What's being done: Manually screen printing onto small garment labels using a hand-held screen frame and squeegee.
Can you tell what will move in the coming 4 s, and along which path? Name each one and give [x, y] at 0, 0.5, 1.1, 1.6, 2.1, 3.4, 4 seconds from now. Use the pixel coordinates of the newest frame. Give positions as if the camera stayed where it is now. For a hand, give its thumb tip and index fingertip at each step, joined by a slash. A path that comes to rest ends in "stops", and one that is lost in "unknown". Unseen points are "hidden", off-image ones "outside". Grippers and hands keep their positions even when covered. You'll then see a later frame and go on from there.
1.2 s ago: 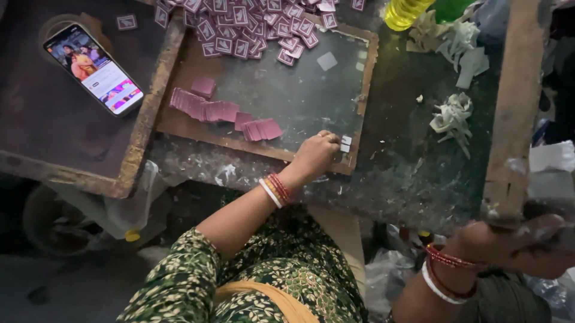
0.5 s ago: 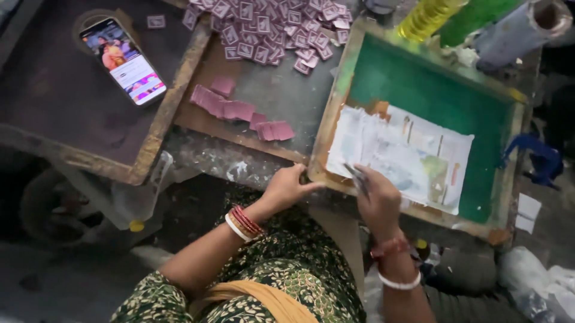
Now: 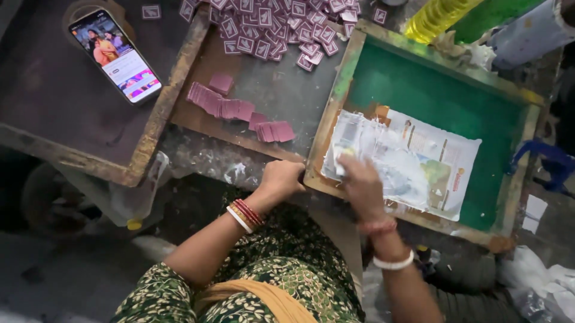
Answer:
wooden screen frame with green mesh: [426, 135] [481, 113] [547, 135] [525, 174] [520, 125] [526, 133] [434, 136]
small hand squeegee: [346, 161] [449, 203] [568, 273] hidden hidden [532, 250] [363, 140]
bunch of blank pink labels: [273, 131] [273, 131] [273, 131] [273, 131] [298, 128] [288, 112] [288, 112]
small pink garment label: hidden [355, 151] [355, 151] [336, 79] hidden hidden hidden
left hand: [305, 190]/[297, 178] [352, 187]/[357, 173] [328, 106]/[324, 106] [326, 78]/[318, 80] [305, 135]/[299, 108] [352, 161]/[356, 157] [316, 189]/[304, 177]
right hand: [346, 174]/[340, 159] [436, 196]/[449, 188] [564, 258]/outside [529, 256]/[535, 250] [532, 239]/[534, 235] [540, 239]/[533, 227] [363, 143]/[361, 135]

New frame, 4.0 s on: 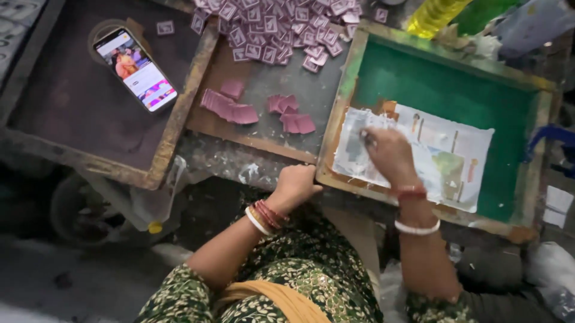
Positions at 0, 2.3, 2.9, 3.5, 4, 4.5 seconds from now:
wooden screen frame with green mesh: [438, 130] hidden [450, 121] [436, 133] [437, 132] [436, 127]
small hand squeegee: [367, 137] hidden [386, 171] [375, 174] [367, 123] [363, 185]
left hand: [322, 188]/[310, 177] [354, 160]/[357, 155] [337, 177]/[330, 175] [324, 186]/[309, 176] [325, 185]/[309, 172] [328, 192]/[319, 179]

